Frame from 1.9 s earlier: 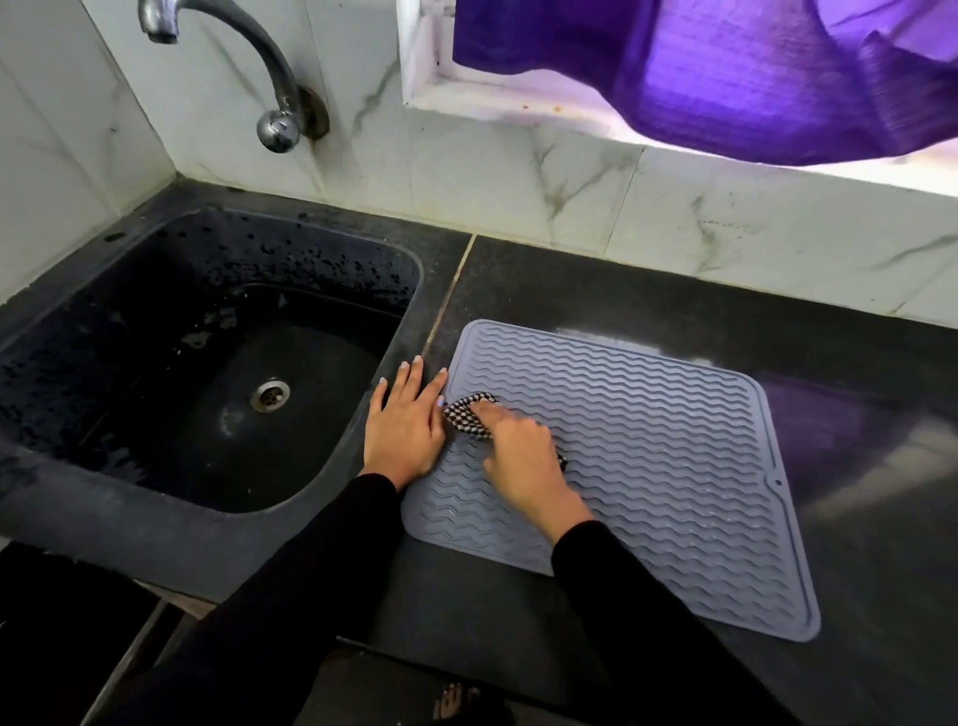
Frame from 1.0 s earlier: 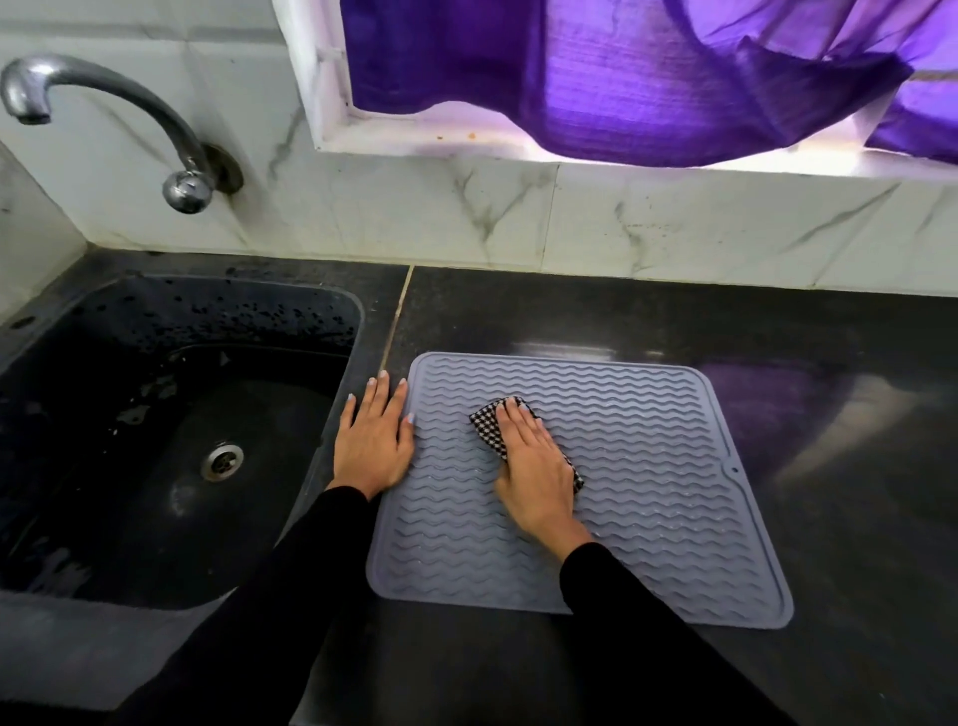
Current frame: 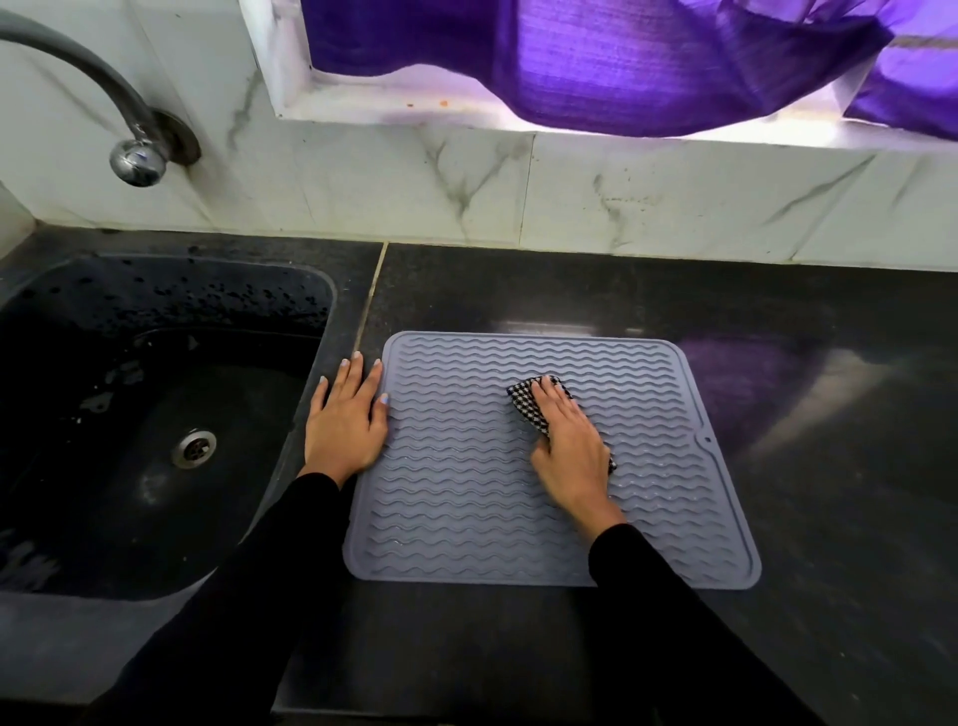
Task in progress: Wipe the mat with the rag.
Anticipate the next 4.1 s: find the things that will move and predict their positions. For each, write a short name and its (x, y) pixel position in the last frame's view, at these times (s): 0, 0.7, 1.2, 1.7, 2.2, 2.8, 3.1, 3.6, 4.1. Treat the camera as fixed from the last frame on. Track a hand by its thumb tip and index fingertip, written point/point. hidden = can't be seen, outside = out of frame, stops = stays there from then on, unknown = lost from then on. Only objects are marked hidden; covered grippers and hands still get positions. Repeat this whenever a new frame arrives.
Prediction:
black and white checkered rag: (545, 407) (621, 423) (657, 401) (590, 406) (577, 353) (592, 377) (506, 379) (536, 372) (449, 373)
right hand: (542, 438)/(536, 375) (606, 449)/(623, 387) (652, 381)/(646, 355) (561, 405)/(556, 359) (580, 366)/(573, 343) (588, 358)/(575, 326) (502, 404)/(508, 361) (524, 349)/(518, 354) (443, 401)/(459, 346)

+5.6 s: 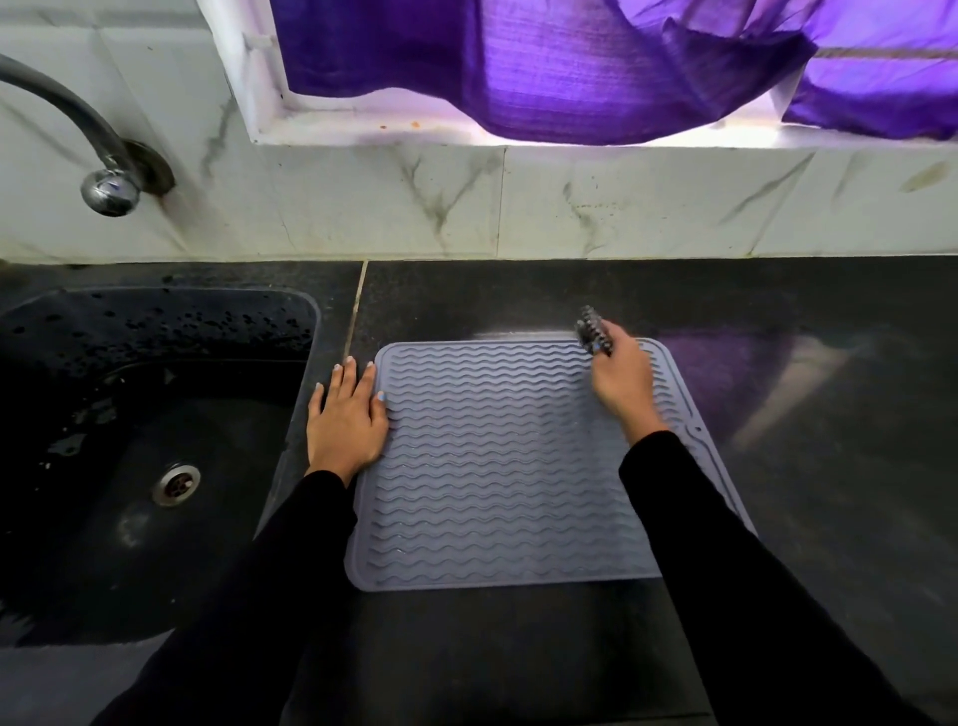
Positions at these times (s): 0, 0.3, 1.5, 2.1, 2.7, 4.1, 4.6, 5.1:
black and white checkered rag: (596, 337) (583, 368) (618, 398) (640, 412) (685, 400) (541, 443) (602, 417) (536, 453)
left hand: (376, 394)/(367, 362) (377, 391)/(365, 361) (379, 413)/(365, 381) (376, 411)/(361, 381) (377, 414)/(364, 384) (378, 446)/(365, 407) stops
right hand: (599, 351)/(596, 325) (569, 387)/(591, 339) (616, 421)/(623, 366) (629, 433)/(649, 378) (687, 391)/(688, 365) (546, 471)/(549, 402) (598, 407)/(587, 381) (541, 479)/(539, 414)

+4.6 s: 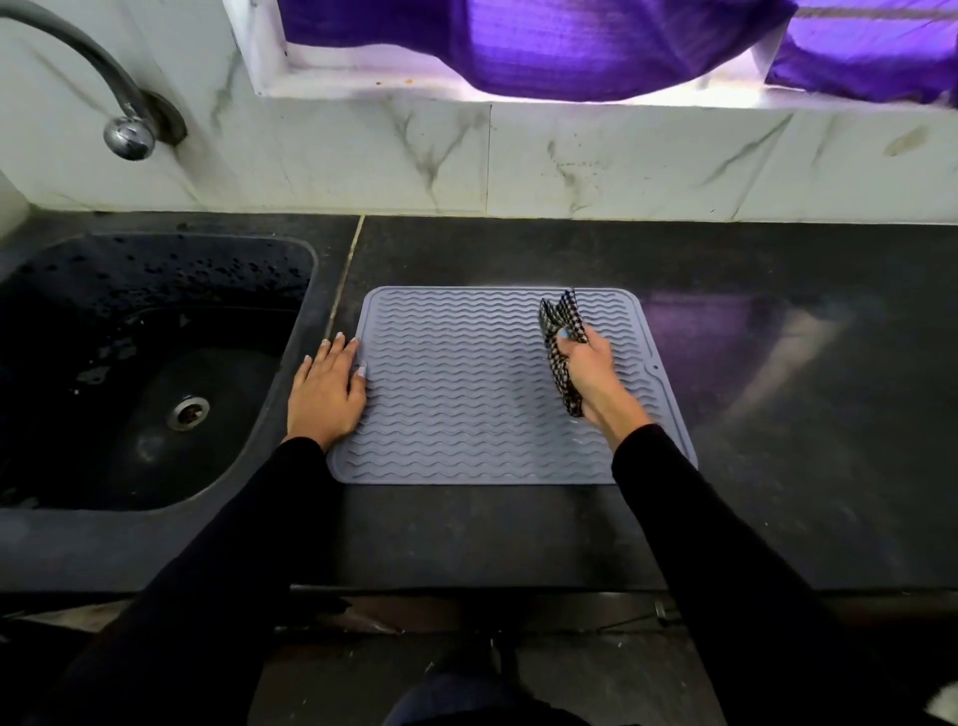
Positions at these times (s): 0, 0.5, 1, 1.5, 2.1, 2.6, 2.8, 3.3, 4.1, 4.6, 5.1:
black and white checkered rag: (563, 350) (501, 381) (580, 365) (538, 400) (614, 375) (611, 375) (611, 375) (610, 375) (493, 380) (598, 351) (576, 385)
left hand: (359, 369)/(353, 341) (361, 368)/(354, 339) (358, 368)/(350, 339) (355, 368)/(351, 338) (541, 409)/(548, 399) (554, 410)/(556, 404) (555, 408)/(549, 407) (475, 361)/(473, 366) (348, 360)/(339, 334) (349, 363)/(352, 337) (350, 363)/(353, 338)
right hand: (558, 340)/(552, 319) (505, 404)/(506, 346) (579, 371)/(576, 339) (549, 427)/(529, 373) (610, 401)/(620, 353) (609, 401)/(620, 351) (609, 401)/(621, 351) (609, 399)/(622, 351) (500, 407)/(495, 349) (600, 371)/(610, 325) (580, 381)/(583, 344)

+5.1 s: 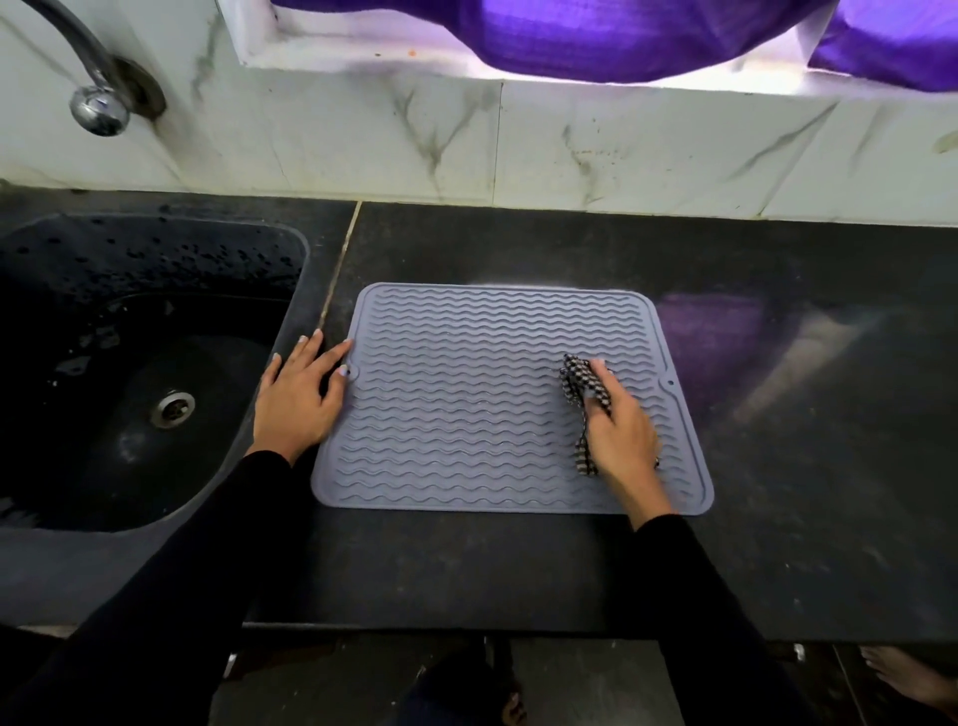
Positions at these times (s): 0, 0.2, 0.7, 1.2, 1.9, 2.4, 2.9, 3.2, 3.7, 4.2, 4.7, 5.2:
black and white checkered rag: (585, 401) (641, 402) (621, 398) (614, 397) (679, 407) (486, 409) (529, 376) (426, 411) (462, 383) (396, 408) (449, 366) (357, 421)
left hand: (341, 371)/(345, 341) (341, 371)/(346, 342) (342, 370)/(345, 341) (342, 371)/(345, 341) (349, 375)/(345, 340) (350, 373)/(345, 339) (350, 373)/(344, 339) (351, 373)/(345, 338) (349, 374)/(345, 339) (345, 373)/(345, 337) (343, 371)/(343, 337) (312, 357)/(318, 332)
right hand: (589, 398)/(594, 356) (658, 372)/(647, 360) (606, 412)/(636, 358) (612, 422)/(635, 376) (677, 390)/(669, 375) (476, 432)/(490, 368) (518, 372)/(521, 364) (423, 422)/(430, 366) (448, 378)/(448, 365) (361, 425)/(389, 368) (433, 358)/(432, 350) (347, 454)/(352, 390)

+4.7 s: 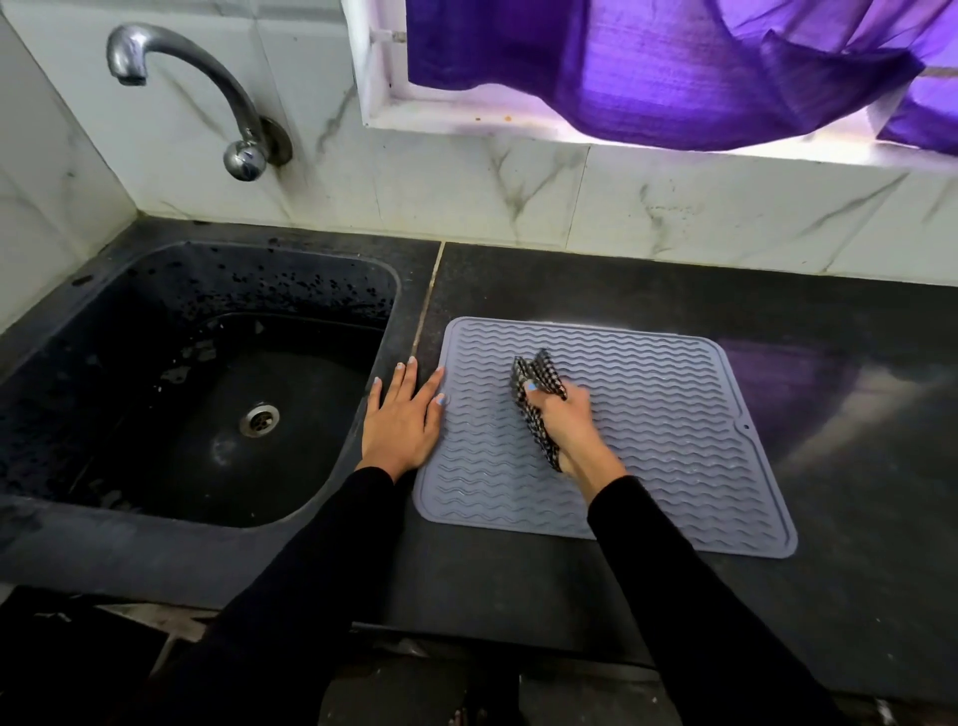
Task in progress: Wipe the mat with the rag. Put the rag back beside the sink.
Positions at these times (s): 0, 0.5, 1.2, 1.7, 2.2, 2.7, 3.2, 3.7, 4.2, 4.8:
black and white checkered rag: (537, 398) (455, 446) (571, 400) (664, 369) (610, 390) (601, 371) (261, 355) (171, 294) (163, 231) (127, 209)
left hand: (438, 396)/(436, 365) (413, 381)/(416, 358) (439, 392)/(428, 369) (442, 393)/(428, 370) (442, 393)/(428, 369) (441, 370)/(445, 373) (240, 326)/(256, 319) (145, 283)/(147, 274) (136, 231)/(126, 215) (118, 215)/(113, 204)
right hand: (524, 389)/(521, 382) (444, 473)/(451, 414) (556, 413)/(581, 371) (655, 364)/(650, 362) (589, 392)/(622, 361) (612, 336)/(584, 327) (253, 326)/(263, 306) (155, 281)/(153, 290) (165, 226)/(175, 215) (171, 205)/(179, 191)

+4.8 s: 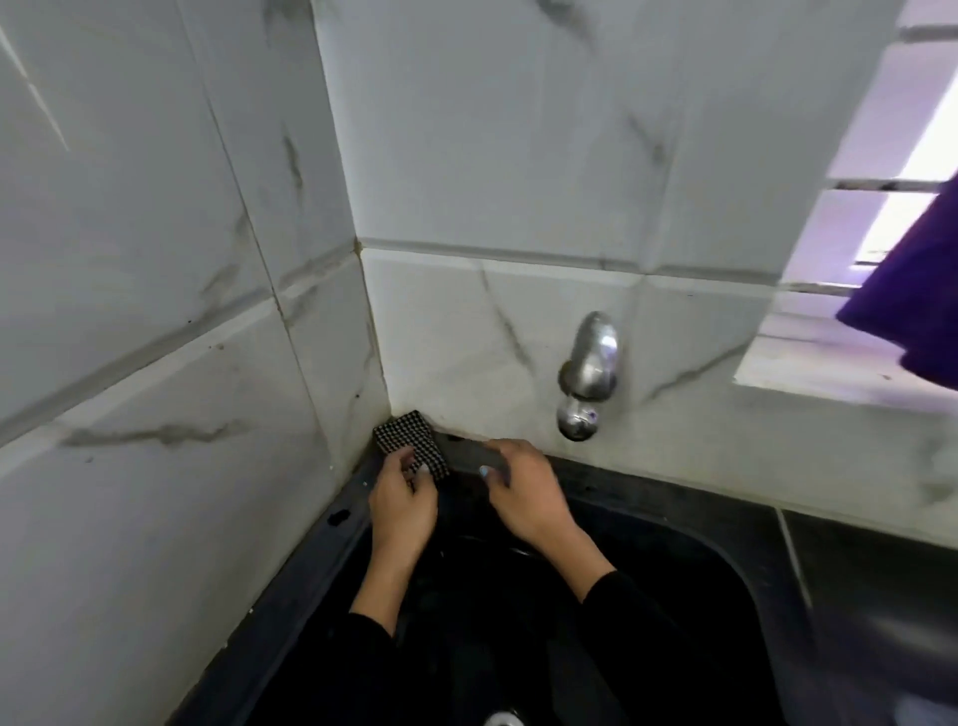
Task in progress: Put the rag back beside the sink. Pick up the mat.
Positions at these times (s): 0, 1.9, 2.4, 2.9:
black and white checkered rag: (412, 445) (487, 477) stops
left hand: (421, 470)/(410, 449) outside unknown
right hand: (485, 466)/(487, 440) outside (936, 503)/(901, 482) outside/(915, 545)

